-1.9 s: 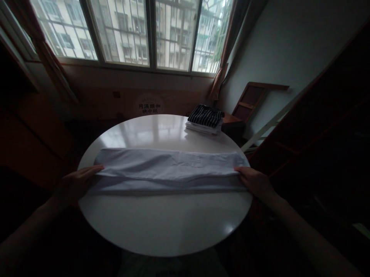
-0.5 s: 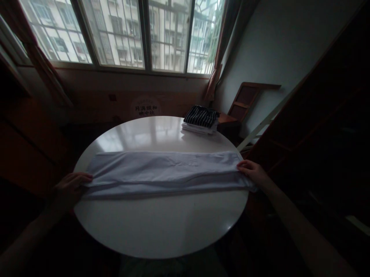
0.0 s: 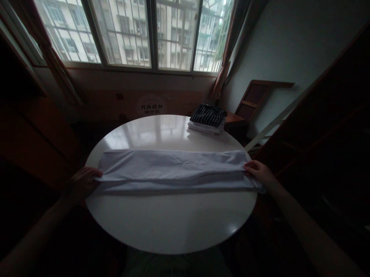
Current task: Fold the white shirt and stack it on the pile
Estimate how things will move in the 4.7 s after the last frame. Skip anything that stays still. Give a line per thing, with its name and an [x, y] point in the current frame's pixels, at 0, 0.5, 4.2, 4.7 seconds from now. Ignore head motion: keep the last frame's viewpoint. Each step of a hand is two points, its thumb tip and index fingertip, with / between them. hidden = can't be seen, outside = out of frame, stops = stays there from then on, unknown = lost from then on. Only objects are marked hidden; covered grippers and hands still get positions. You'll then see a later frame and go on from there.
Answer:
white shirt: [173, 172] [173, 171] [198, 165] [206, 170]
right hand: [242, 166]/[246, 166] [242, 165]/[242, 166] [162, 173]/[159, 170] [217, 192]/[205, 190]

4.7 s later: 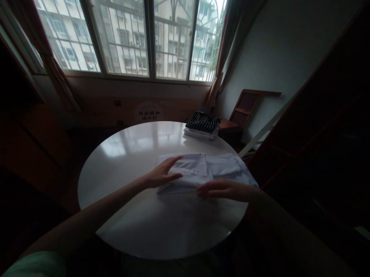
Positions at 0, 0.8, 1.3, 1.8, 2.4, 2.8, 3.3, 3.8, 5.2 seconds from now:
white shirt: [199, 172] [195, 172] [194, 173] [192, 172] stops
left hand: [183, 174]/[184, 158] [158, 188]/[169, 169] [157, 185]/[162, 169] [165, 150]/[165, 149] [171, 152]/[164, 158] [165, 154]/[161, 159] [164, 156]/[155, 159] [163, 155]/[158, 159] [158, 156]/[154, 159]
right hand: [209, 193]/[199, 192] [199, 160]/[198, 160] [196, 161]/[197, 163] [197, 162]/[196, 162] [197, 161]/[198, 164] [196, 167]/[200, 169] [196, 170]/[201, 173] [189, 167]/[193, 165] [156, 193]/[156, 196]

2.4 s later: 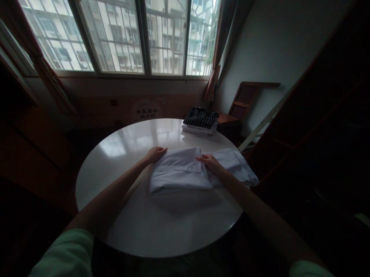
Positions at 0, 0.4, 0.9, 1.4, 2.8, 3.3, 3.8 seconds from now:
left hand: [169, 150]/[162, 156] [163, 152]/[159, 158] [162, 155]/[154, 158] [161, 154]/[157, 158] [156, 155]/[152, 158] [158, 153]/[159, 149] [167, 165]/[169, 158]
right hand: [195, 158]/[197, 161] [195, 164]/[199, 166] [195, 167]/[200, 170] [187, 165]/[192, 162] [155, 193]/[155, 195] [152, 198]/[155, 201] [158, 175]/[155, 168]

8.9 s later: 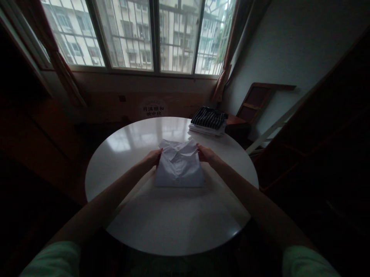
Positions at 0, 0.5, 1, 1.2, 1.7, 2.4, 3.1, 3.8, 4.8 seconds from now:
left hand: [165, 150]/[168, 154] [165, 151]/[167, 154] [165, 153]/[158, 157] [164, 152]/[159, 158] unknown
right hand: [194, 143]/[194, 152] [193, 150]/[192, 149] [193, 149]/[193, 154] [194, 148]/[195, 155] [194, 149]/[193, 155] [193, 148]/[193, 154] [188, 139]/[190, 141] [190, 144]/[192, 142] [188, 146]/[188, 147]

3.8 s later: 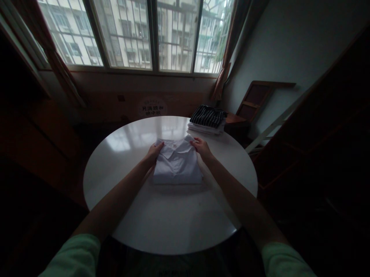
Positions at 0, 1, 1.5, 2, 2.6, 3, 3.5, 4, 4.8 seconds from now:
white shirt: [177, 162] [178, 164] [177, 166] [177, 167] [177, 168] [177, 169] [177, 171] [178, 171] [181, 151]
left hand: [166, 143]/[165, 145] [167, 145]/[165, 146] [166, 145]/[163, 144] [161, 146]/[164, 144] [163, 145]/[164, 144] [163, 146]/[166, 145] [170, 149]/[173, 149] [185, 161]/[184, 149] [184, 164]/[178, 158]
right hand: [189, 143]/[190, 141] [186, 145]/[187, 146] [187, 145]/[189, 148] [189, 147]/[186, 144] [189, 145]/[188, 145] [187, 148]/[183, 146] [174, 165]/[172, 152] [183, 163]/[179, 148] [193, 146]/[199, 147]

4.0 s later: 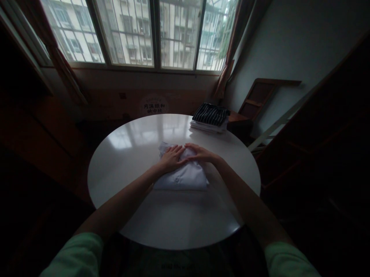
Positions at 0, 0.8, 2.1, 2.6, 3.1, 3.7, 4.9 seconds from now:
white shirt: [181, 169] [183, 149] [182, 145] [181, 145] [180, 144] [180, 144] [181, 154]
left hand: [188, 160]/[186, 148] [186, 162]/[181, 156] [177, 151]/[178, 149] [172, 152]/[176, 149] [167, 153]/[171, 144] [165, 155]/[174, 150] [160, 166]/[172, 166]
right hand: [186, 161]/[182, 147] [196, 144]/[201, 145] [190, 152]/[187, 149] [190, 153]/[187, 150] [190, 149]/[186, 149] [191, 152]/[184, 148] [191, 169]/[183, 162]

